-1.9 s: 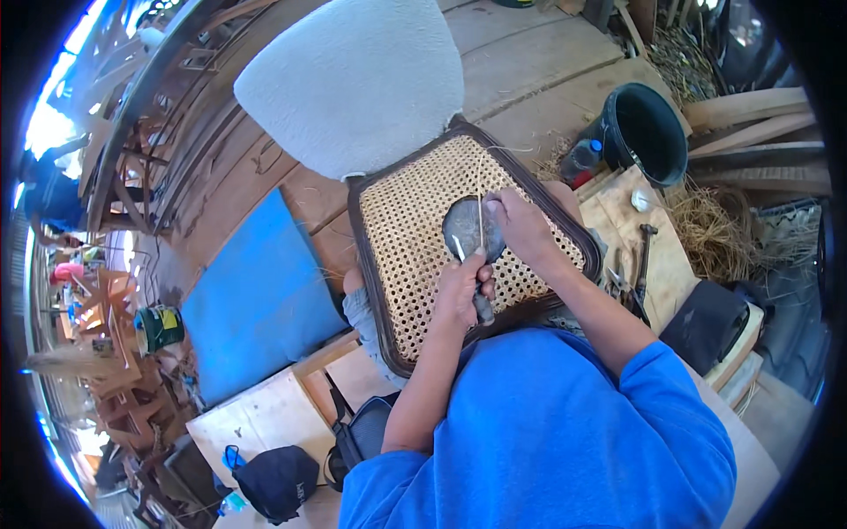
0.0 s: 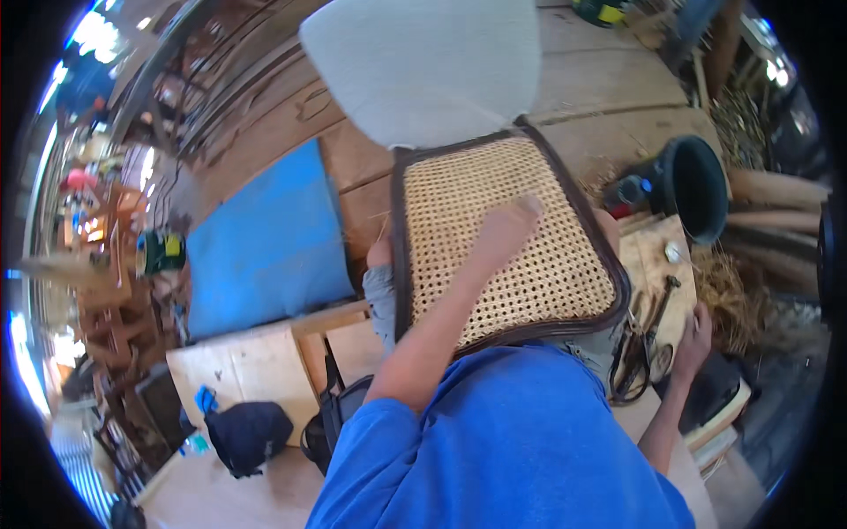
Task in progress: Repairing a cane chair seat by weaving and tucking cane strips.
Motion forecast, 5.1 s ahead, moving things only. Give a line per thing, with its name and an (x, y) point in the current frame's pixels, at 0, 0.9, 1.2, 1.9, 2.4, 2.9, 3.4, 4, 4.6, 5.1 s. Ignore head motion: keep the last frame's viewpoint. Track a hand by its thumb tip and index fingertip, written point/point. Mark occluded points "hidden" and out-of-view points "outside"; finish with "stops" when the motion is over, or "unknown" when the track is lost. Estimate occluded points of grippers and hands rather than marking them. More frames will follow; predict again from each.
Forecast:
wooden chair with cane panel: (492, 241) (509, 249) (506, 251) (503, 260) stops
small dark-handled blade tool: (524, 205) (527, 212) (542, 203) hidden hidden hidden hidden hidden hidden (533, 198)
long thin cane strip: hidden (587, 222) (574, 212) (636, 212) (594, 207) (551, 204) (653, 190) (646, 176) (640, 172) (641, 168)
left hand: (530, 224)/(524, 223) (533, 207)/(517, 215) (538, 206)/(530, 210) (546, 210)/(543, 212) (525, 197)/(515, 197) (527, 203)/(521, 204) (533, 208)/(534, 216) (543, 213)/(533, 215) (497, 179)/(481, 187) (515, 195)/(511, 200)
right hand: (691, 318)/(698, 305) (600, 222)/(601, 225) (585, 209)/(590, 211) (578, 206)/(579, 208) (574, 198)/(582, 190) (566, 200)/(571, 201) (570, 201)/(573, 202) (569, 200)/(568, 202) (570, 208)/(568, 199) (558, 197)/(564, 197)

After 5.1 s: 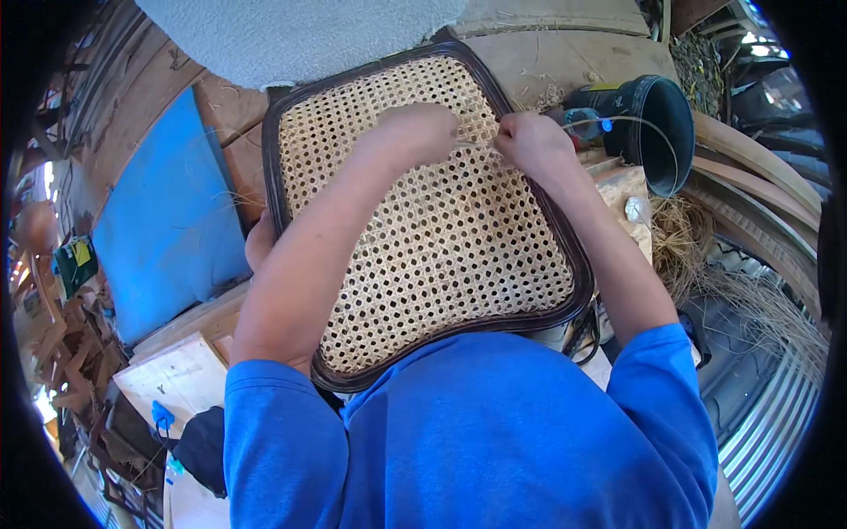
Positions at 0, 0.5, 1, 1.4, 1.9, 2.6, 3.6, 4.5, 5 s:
wooden chair with cane panel: (423, 214) (423, 214) (423, 214) (423, 214) (423, 214) (423, 214) (410, 205) (422, 197) (422, 197)
small dark-handled blade tool: (463, 143) (408, 140) (351, 140) (306, 143) (367, 133) (387, 150) (271, 101) (413, 125) (322, 102)
long thin cane strip: (622, 119) (629, 123) (627, 126) (625, 118) (620, 110) (616, 111) (547, 179) (548, 176) (536, 175)
left hand: (438, 140)/(431, 144) (458, 149)/(457, 148) (456, 147)/(449, 149) (379, 108)/(362, 118) (443, 139)/(427, 140) (450, 139)/(446, 146) (268, 105)/(259, 108) (445, 107)/(423, 112) (298, 79)/(285, 89)
right hand: (500, 141)/(506, 139) (506, 137)/(513, 137) (500, 147)/(500, 142) (478, 131)/(478, 116) (484, 128)/(496, 129) (491, 138)/(490, 136) (309, 98)/(304, 95) (640, 230)/(642, 245) (565, 193)/(574, 200)

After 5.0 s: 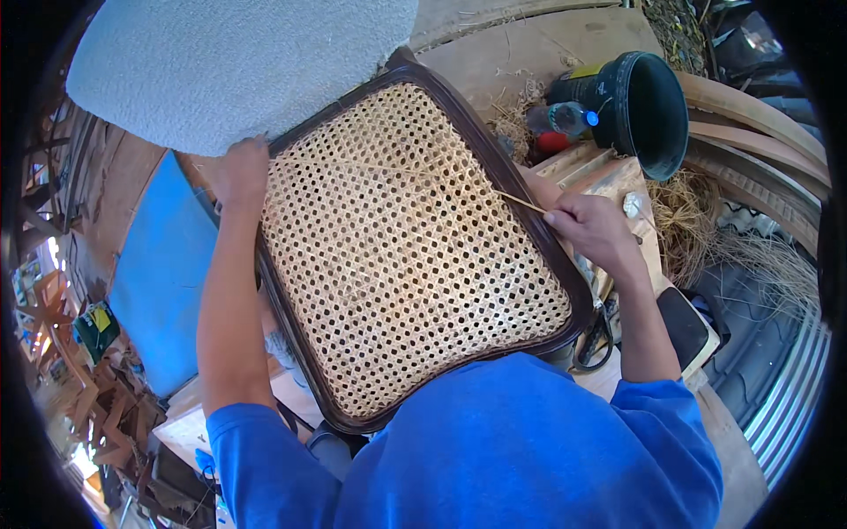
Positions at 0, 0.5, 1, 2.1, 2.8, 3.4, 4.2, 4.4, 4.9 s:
small dark-handled blade tool: (291, 163) (219, 164) hidden (297, 147) (274, 151) (272, 151) (350, 146) (359, 147) (385, 155)
long thin cane strip: (519, 201) (513, 200) (516, 198) (516, 198) (508, 199) (482, 189) (553, 221) stops
left hand: (263, 142)/(255, 152) (224, 157)/(217, 171) (391, 191)/(389, 178) (304, 159)/(297, 166) (290, 158)/(283, 165) (287, 158)/(280, 163) (370, 161)/(356, 167) (377, 163)/(363, 171) (397, 171)/(380, 176)
right hand: (552, 216)/(563, 219) (540, 208)/(551, 209) (551, 210)/(552, 207) (549, 206)/(538, 187) (533, 191)/(518, 183) (497, 192)/(493, 187) (647, 269)/(638, 274) (651, 279)/(643, 283) (680, 292)/(673, 298)

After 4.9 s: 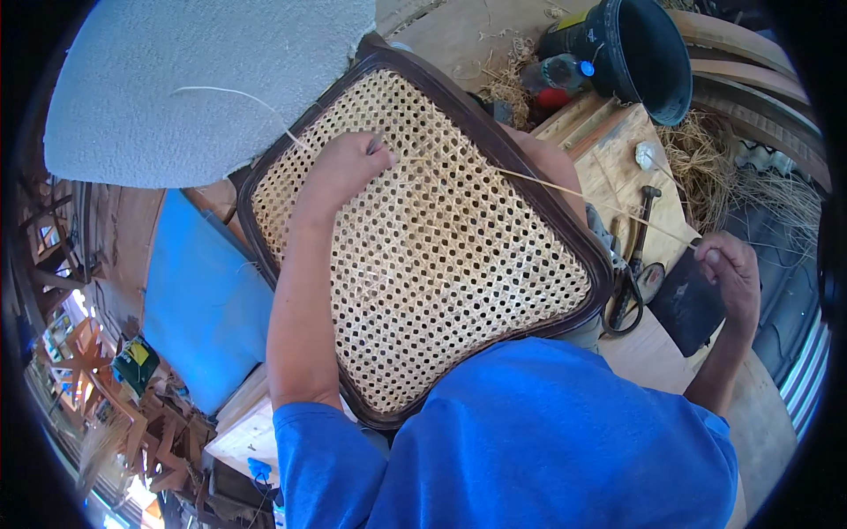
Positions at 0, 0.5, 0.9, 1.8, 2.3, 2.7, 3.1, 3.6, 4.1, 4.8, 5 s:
small dark-handled blade tool: (373, 145) hidden hidden (553, 126) (559, 127) (562, 129) (467, 138) (437, 287) (521, 310) (472, 293) (403, 353)
large black-handled scissors: (622, 288) (622, 288) (627, 310) (568, 298) (542, 278) (564, 279) (594, 330) (613, 382) (614, 330) (529, 453) (532, 442)
long thin cane strip: (562, 189) (549, 167) (549, 167) (588, 130) (579, 125) (587, 121) (264, 153) stops
short cane strip offcut: hidden hidden hidden hidden hidden hidden (506, 76) (282, 132) (403, 194) (280, 299) (264, 314)
left hand: (388, 160)/(373, 168) (286, 175)/(279, 174) (211, 206)/(203, 194) (535, 148)/(536, 138) (537, 154)/(532, 144) (542, 152)/(535, 142) (475, 170)/(465, 171) (451, 219)/(448, 210) (545, 240)/(531, 235) (503, 295)/(503, 276) (386, 332)/(392, 307)
right hand: (707, 251)/(700, 257) (680, 239)/(676, 232) (622, 285)/(629, 271) (531, 204)/(564, 236) (527, 195)/(550, 205) (523, 198)/(535, 177) (619, 228)/(631, 242) (584, 293)/(589, 275) (572, 288)/(567, 244) (565, 266)/(562, 283) (586, 229)/(584, 237)

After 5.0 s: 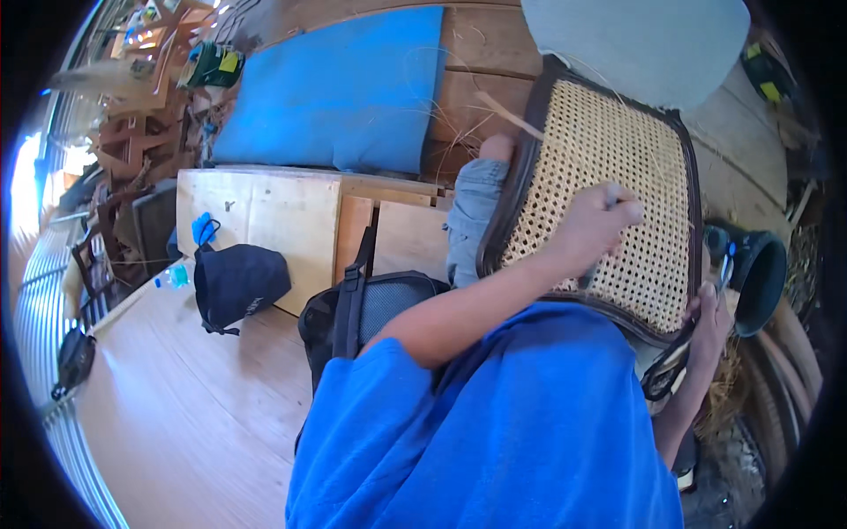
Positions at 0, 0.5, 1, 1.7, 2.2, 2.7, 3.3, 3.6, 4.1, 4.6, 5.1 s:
small dark-handled blade tool: (598, 238) (438, 198) (415, 197) (564, 177) (661, 234) (694, 258) (689, 256) (689, 252) (688, 246) (692, 246) (691, 239)
large black-handled scissors: (699, 324) (716, 342) (657, 377) stops
long thin cane strip: (602, 79) (602, 79) (602, 79) (602, 79) (602, 79) (649, 169) (666, 124) (665, 123) (658, 117) stops
short cane strip offcut: (516, 119) (395, 158) (466, 119) hidden hidden hidden hidden hidden hidden hidden hidden
left hand: (635, 208)/(628, 208) (445, 162)/(448, 171) (418, 157)/(432, 162) (581, 168)/(572, 181) (677, 200)/(679, 223) (654, 155)/(646, 168) (653, 169)/(640, 164) stops
right hand: (711, 286)/(700, 296) (718, 339)/(711, 357) (699, 365)/(703, 367) (666, 159)/(663, 157) (684, 248)/(682, 242) (694, 275)/(697, 266) (689, 273)/(693, 263) (688, 267)/(694, 255) (687, 261)/(694, 252) (694, 258)/(700, 238) (694, 248)/(701, 232)

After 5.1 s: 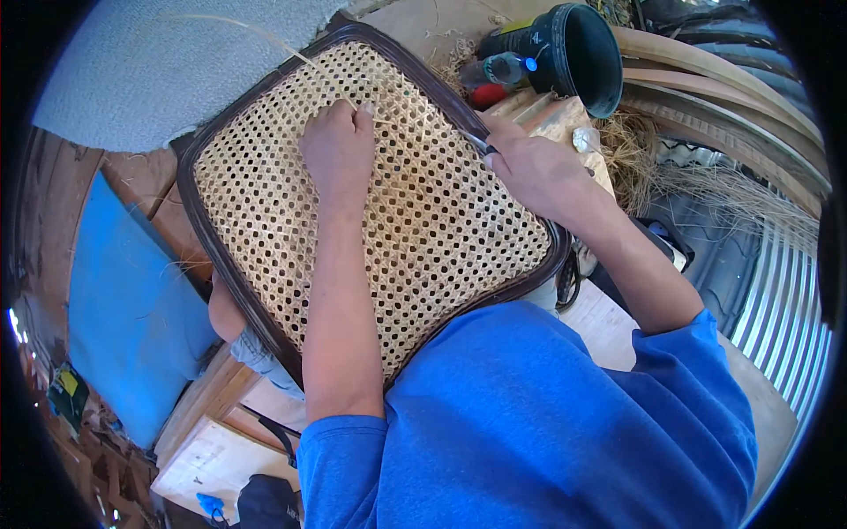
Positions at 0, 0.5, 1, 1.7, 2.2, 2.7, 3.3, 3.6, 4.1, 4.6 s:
small dark-handled blade tool: (479, 145) (480, 137) (477, 220) (342, 255) (372, 142) (337, 128) (333, 124) (332, 122) stops
long thin cane strip: (312, 63) (316, 58) (323, 106) (405, 81) (555, 66) (456, 131) hidden hidden hidden hidden
left hand: (362, 109)/(349, 122) (371, 104)/(350, 123) (397, 180)/(378, 182) (317, 210)/(338, 208) (383, 122)/(382, 132) (328, 141)/(323, 153) (362, 133)/(354, 138) (369, 132)/(352, 148) (307, 127)/(297, 136) (331, 138)/(331, 141)
right hand: (492, 155)/(484, 123) (499, 152)/(502, 141) (477, 240)/(483, 217) (339, 140)/(334, 135) (697, 5)/outside (402, 91)/(409, 92) (406, 105)/(405, 102) (398, 110)/(398, 104) (360, 102)/(374, 98) (384, 104)/(389, 101)

